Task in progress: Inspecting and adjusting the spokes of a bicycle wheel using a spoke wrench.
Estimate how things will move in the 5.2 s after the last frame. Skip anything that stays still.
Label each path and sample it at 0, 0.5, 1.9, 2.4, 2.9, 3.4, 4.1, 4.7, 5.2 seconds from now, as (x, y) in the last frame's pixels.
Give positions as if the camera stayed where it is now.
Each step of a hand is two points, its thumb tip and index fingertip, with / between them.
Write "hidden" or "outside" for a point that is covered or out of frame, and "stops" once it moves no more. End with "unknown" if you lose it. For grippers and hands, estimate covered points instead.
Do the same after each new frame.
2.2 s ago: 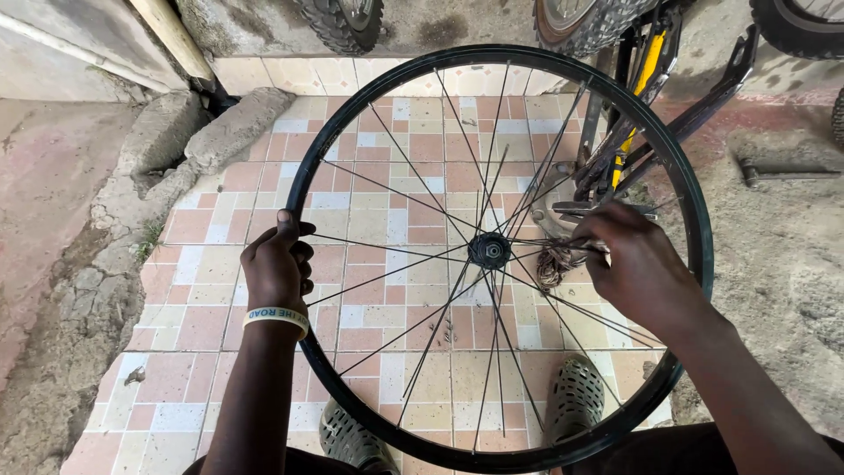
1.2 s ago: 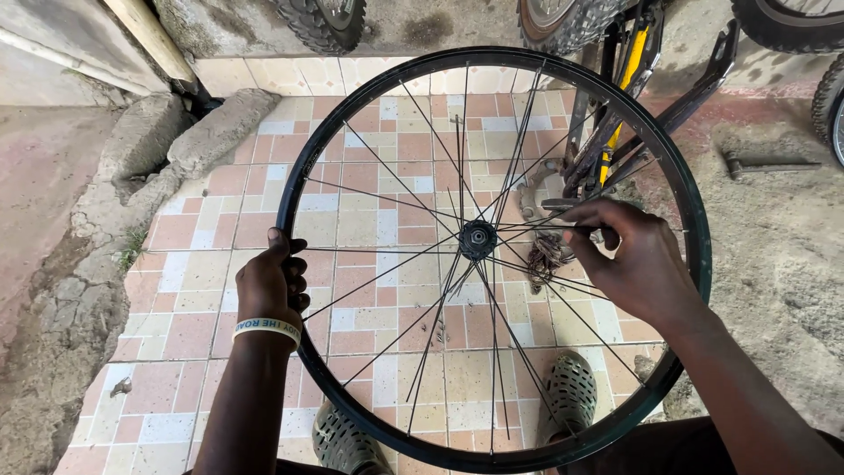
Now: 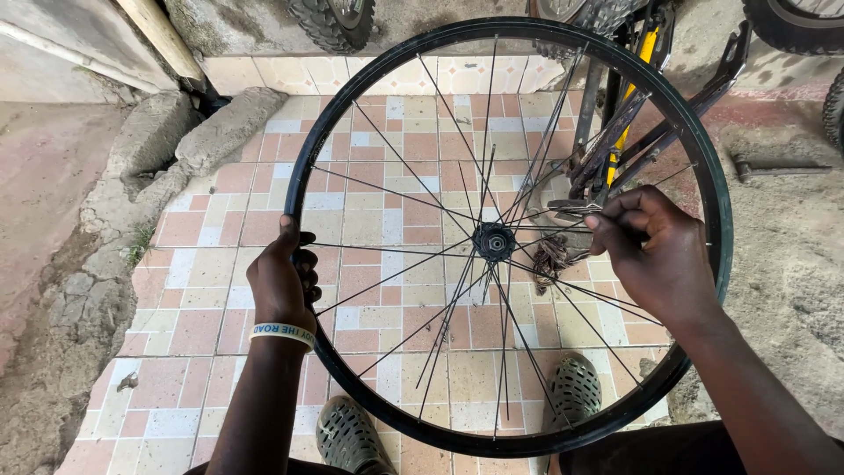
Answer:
black spoked bicycle wheel without tire: (494, 241) (498, 247) (507, 246) (518, 248) (528, 254) (545, 257) (534, 250) (518, 244) (486, 261)
left hand: (285, 216)/(311, 241) (291, 223)/(315, 247) (312, 235)/(327, 253) (322, 244)/(345, 256) (356, 253)/(352, 283) (376, 269)/(377, 306) (363, 252)/(364, 285) (340, 232)/(345, 264) (344, 229)/(320, 231)
right hand: (593, 222)/(607, 225) (611, 218)/(618, 209) (525, 309)/(563, 218) (517, 293)/(580, 236) (511, 273)/(593, 230) (519, 268)/(618, 216) (519, 272)/(591, 227) (525, 265)/(554, 197) (511, 284)/(528, 221)

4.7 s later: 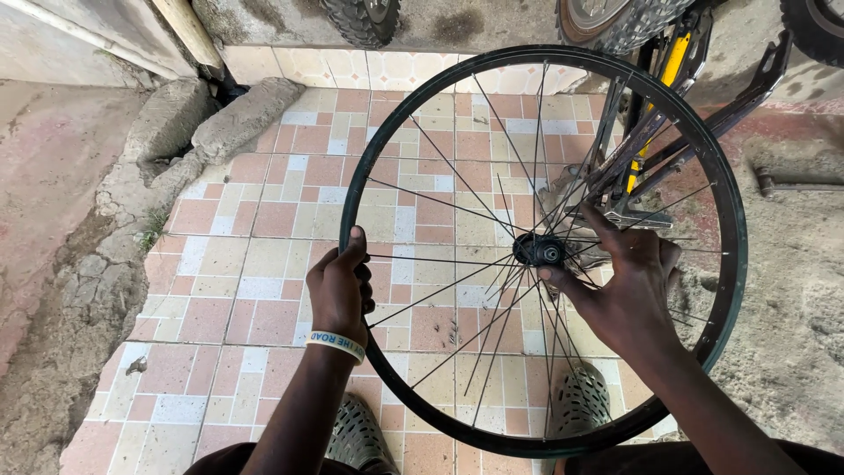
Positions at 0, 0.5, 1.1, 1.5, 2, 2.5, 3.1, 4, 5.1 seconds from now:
black spoked bicycle wheel without tire: (541, 251) (506, 267) (501, 279) (504, 280) (504, 282) (504, 283) (507, 282) (506, 282) (511, 269)
left hand: (359, 229)/(363, 262) (363, 227)/(338, 227) (362, 240)/(331, 221) (363, 238)/(333, 222) (363, 239)/(336, 222) (362, 242)/(335, 222) (367, 238)/(337, 220) (360, 247)/(338, 225) (360, 240)/(339, 222)
right hand: (547, 272)/(579, 204) (530, 291)/(551, 227) (535, 293)/(546, 240) (539, 293)/(550, 244) (541, 295)/(554, 250) (543, 297)/(558, 251) (545, 296)/(563, 250) (543, 292)/(549, 261) (555, 280)/(558, 263)

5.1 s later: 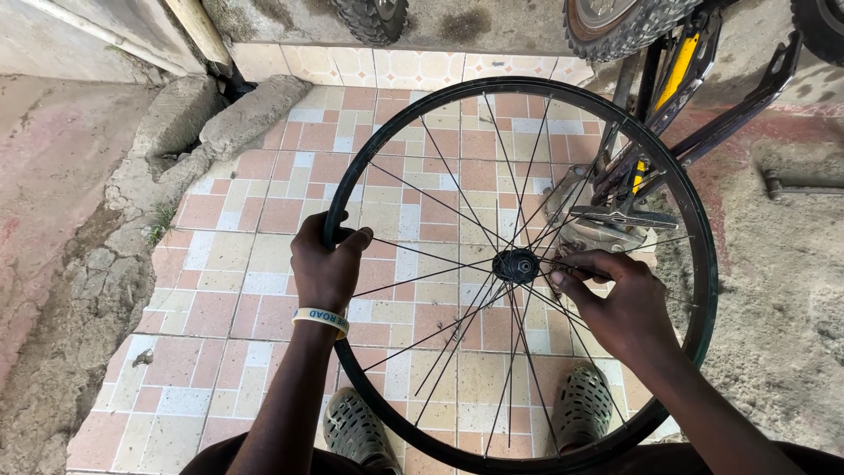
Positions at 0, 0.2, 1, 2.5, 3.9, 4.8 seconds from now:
black spoked bicycle wheel without tire: (516, 267) (519, 265) (530, 257) (527, 256) (540, 256) (587, 243)
left hand: (366, 236)/(345, 218) (366, 238)/(347, 222) (370, 240)/(355, 228) (358, 240)/(349, 246) (380, 250)/(372, 247) (420, 274)/(417, 285)
right hand: (559, 279)/(563, 262) (559, 274)/(565, 250) (546, 279)/(579, 222) (585, 263)/(615, 227) (536, 296)/(593, 236) (579, 254)/(681, 224)

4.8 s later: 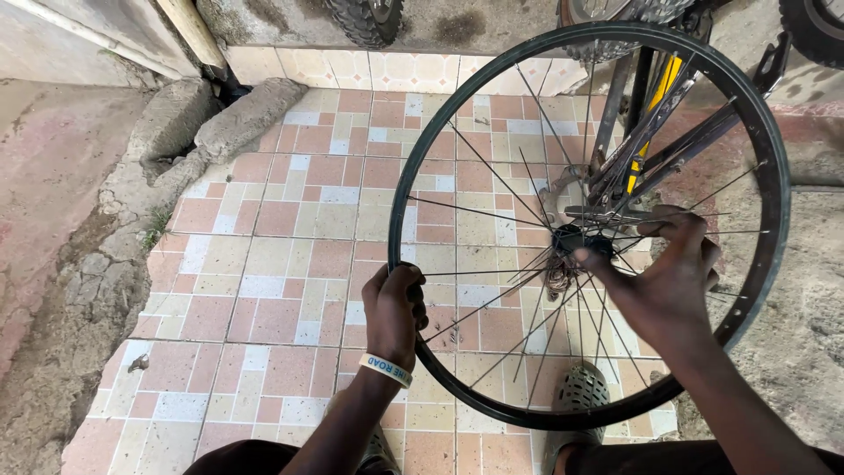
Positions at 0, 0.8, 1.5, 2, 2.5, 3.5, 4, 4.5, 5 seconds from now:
black spoked bicycle wheel without tire: (582, 243) (554, 262) (512, 301) (503, 299) (511, 327) (471, 356) (491, 335) (474, 310) (439, 305)
left hand: (417, 276)/(414, 287) (378, 250)/(371, 250) (450, 261)/(463, 270) (390, 236)/(353, 219) (412, 242)/(407, 241) (409, 242)/(358, 226) (428, 252)/(390, 229) (442, 260)/(457, 289) (431, 255)/(448, 280)
right hand: (574, 254)/(674, 223) (621, 236)/(647, 226) (566, 258)/(588, 257) (545, 263)/(569, 275) (553, 266)/(583, 272) (499, 308)/(531, 326) (523, 297)/(546, 306) (447, 398)/(471, 330) (552, 265)/(550, 278)

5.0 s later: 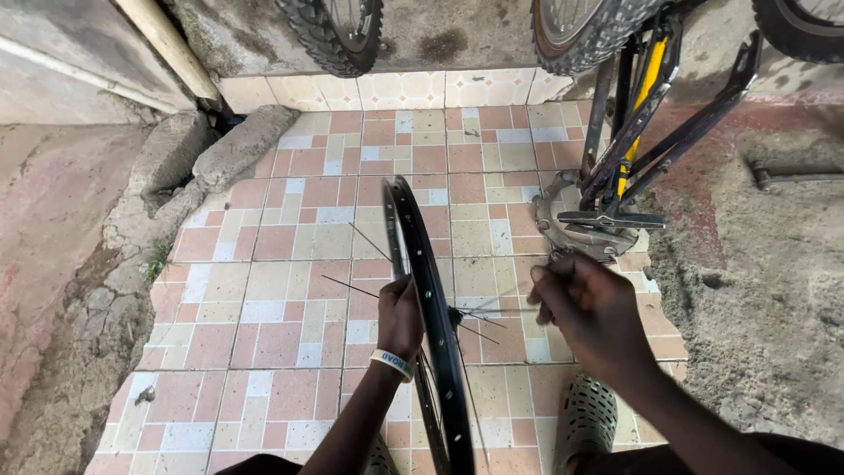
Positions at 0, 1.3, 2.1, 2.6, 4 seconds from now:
black spoked bicycle wheel without tire: (433, 321) (490, 327) (471, 336) (455, 336) (477, 341)
left hand: (422, 271)/(441, 295) (434, 265)/(418, 273) (433, 290)/(432, 284) (459, 302)/(452, 287) (487, 298)/(476, 278)
right hand: (537, 276)/(536, 289) (531, 328)/(534, 321) (544, 310)/(547, 306) (443, 378)/(435, 345) (516, 270)/(517, 269)

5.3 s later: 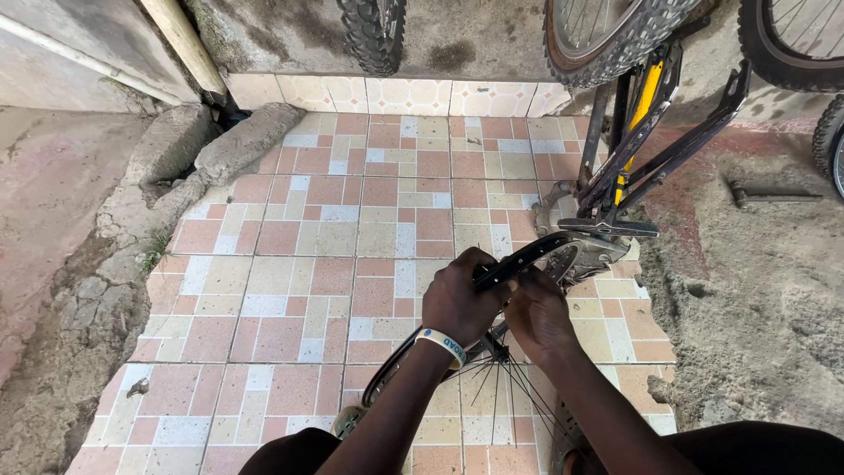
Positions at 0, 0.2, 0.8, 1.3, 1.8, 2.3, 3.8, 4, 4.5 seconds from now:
black spoked bicycle wheel without tire: (485, 336) (486, 336) (486, 338) (474, 331) (473, 330) (463, 318) (457, 321) stops
left hand: (505, 288)/(496, 273) (503, 286)/(493, 272) (508, 289)/(495, 274) (481, 274)/(477, 267) (490, 278)/(486, 269) (459, 256)/(452, 255) (456, 271)/(444, 261) (462, 271)/(444, 266) (452, 273)/(447, 259)
right hand: (515, 276)/(516, 268) (510, 267)/(512, 269) (522, 276)/(519, 270) (494, 323)/(510, 317) (501, 316)/(498, 321) (425, 433)/(415, 388) (427, 374)/(427, 355) (476, 357)/(478, 333) (528, 364)/(527, 363)

